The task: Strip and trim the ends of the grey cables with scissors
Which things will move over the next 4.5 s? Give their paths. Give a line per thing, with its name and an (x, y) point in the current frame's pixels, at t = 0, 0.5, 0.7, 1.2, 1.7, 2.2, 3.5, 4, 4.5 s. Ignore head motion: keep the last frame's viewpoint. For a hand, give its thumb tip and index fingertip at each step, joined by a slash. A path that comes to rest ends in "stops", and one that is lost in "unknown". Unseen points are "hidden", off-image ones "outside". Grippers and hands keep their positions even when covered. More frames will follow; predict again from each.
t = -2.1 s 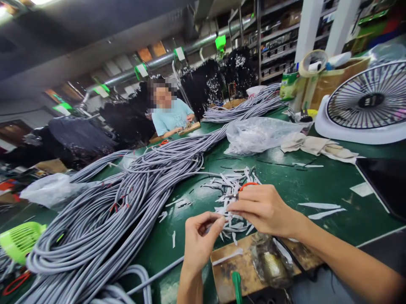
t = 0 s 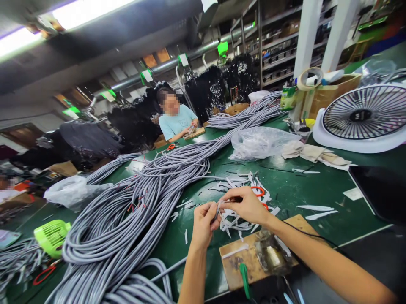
grey cable: (178, 263) (183, 249) (187, 230) (176, 253) (181, 249) (187, 246) (182, 254) stops
left hand: (217, 202)/(221, 213) (218, 210)/(221, 207) (218, 214)/(226, 208) (210, 206)/(213, 201) (220, 212)/(223, 206) (226, 209)/(228, 204) (225, 213)/(223, 202) (218, 208)/(220, 204) (222, 209)/(223, 209)
right hand: (218, 205)/(220, 206) (222, 208)/(221, 213) (225, 207)/(226, 214) (225, 206)/(227, 209) (224, 205)/(228, 216) (226, 206)/(233, 218) (224, 210)/(219, 210) (224, 207)/(222, 208) (225, 208)/(222, 207)

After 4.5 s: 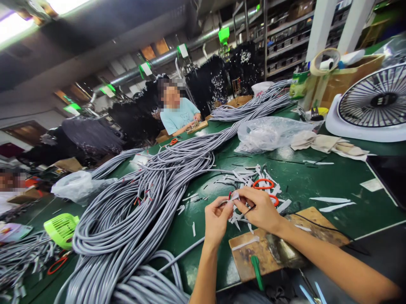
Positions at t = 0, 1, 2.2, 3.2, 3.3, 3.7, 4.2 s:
grey cable: (192, 246) (192, 249) (191, 249) (207, 236) (205, 239) (198, 248) (197, 249)
left hand: (234, 201)/(234, 201) (233, 202)/(233, 200) (240, 202)/(239, 194) (249, 211)/(252, 209) (246, 209)/(247, 208) (239, 201)/(233, 190) (232, 199)/(233, 195)
right hand: (236, 200)/(233, 199) (233, 201)/(235, 204) (242, 191)/(238, 191) (255, 191)/(255, 200) (254, 189)/(253, 195) (268, 199)/(259, 195) (270, 189)/(263, 189)

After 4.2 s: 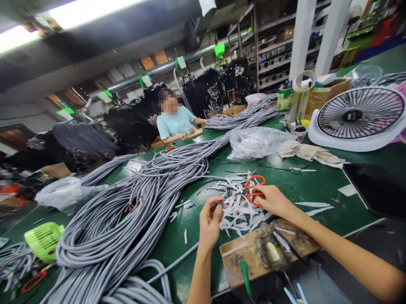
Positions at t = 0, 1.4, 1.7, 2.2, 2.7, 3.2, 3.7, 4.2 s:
red-handled scissors: (251, 190) (241, 206) (240, 198) (232, 201) (234, 200) (233, 199) (240, 195) (233, 201)
grey cable: (187, 254) (189, 246) (190, 249) (192, 249) (192, 249) (192, 248) (189, 248) (184, 247)
left hand: (222, 205)/(223, 201) (222, 213)/(230, 222) (222, 206)/(223, 200) (216, 202)/(222, 208) (221, 202)/(221, 202) (224, 203)/(221, 203) (224, 208)/(226, 200) (212, 209)/(216, 214)
right hand: (258, 195)/(252, 195) (234, 210)/(243, 208) (230, 204)/(235, 201) (226, 201)/(226, 201) (225, 200)/(228, 199) (228, 201)/(228, 199) (228, 198)/(235, 196) (226, 208)/(233, 203)

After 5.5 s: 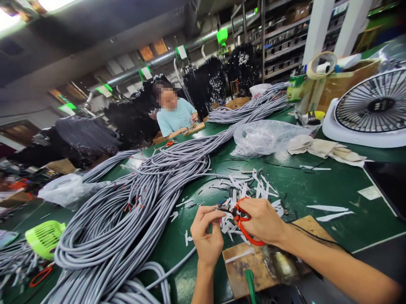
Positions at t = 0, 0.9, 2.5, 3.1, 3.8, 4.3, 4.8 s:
red-handled scissors: (240, 215) (243, 213) (279, 198) (305, 194) stops
grey cable: (185, 259) (181, 265) outside hidden hidden hidden hidden
grey cable: (215, 175) (215, 175) (215, 175) (215, 175) (208, 168) (238, 144) (212, 196)
left hand: (219, 217)/(226, 216) (223, 220)/(223, 220) outside (172, 230)/(174, 224) (161, 187)/(159, 186) (163, 155)/(162, 133) (272, 185)/(268, 175)
right hand: (242, 214)/(243, 217) (245, 215)/(243, 211) (277, 203)/(279, 198) unknown

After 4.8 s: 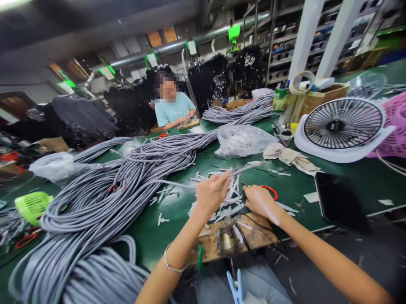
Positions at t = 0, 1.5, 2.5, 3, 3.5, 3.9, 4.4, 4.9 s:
grey cable: (184, 186) (184, 193) (181, 194) (180, 195) (182, 190) stops
left hand: (228, 181)/(230, 173) (221, 191)/(226, 185) (215, 188)/(218, 181) (216, 187)/(218, 184) (217, 188)/(219, 187) (218, 190)/(221, 188) (213, 186)/(215, 182) (217, 190)/(218, 183)
right hand: (249, 197)/(246, 197) (223, 179)/(224, 180) (222, 185)/(222, 191) (217, 199)/(217, 205) (223, 186)/(224, 191) (224, 186)/(225, 193) stops

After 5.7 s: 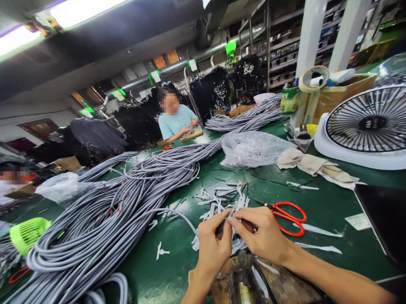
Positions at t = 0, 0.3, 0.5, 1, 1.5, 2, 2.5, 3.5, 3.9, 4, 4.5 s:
left hand: (230, 219)/(235, 212) (227, 214)/(231, 208) (230, 217)/(234, 211) (237, 225)/(238, 222) (221, 217)/(225, 211) (228, 219)/(231, 213) (230, 219)/(235, 216) (229, 219)/(229, 237) (225, 215)/(226, 233) (225, 215)/(229, 227) (238, 220)/(230, 212)
right hand: (233, 221)/(234, 231) (235, 219)/(234, 221) (235, 211)/(235, 206) (237, 206)/(242, 216) (231, 214)/(233, 212) (236, 211)/(239, 219) (235, 222)/(241, 235) (239, 210)/(237, 214) (230, 220)/(229, 212) (231, 218)/(230, 209) (234, 212)/(233, 203)

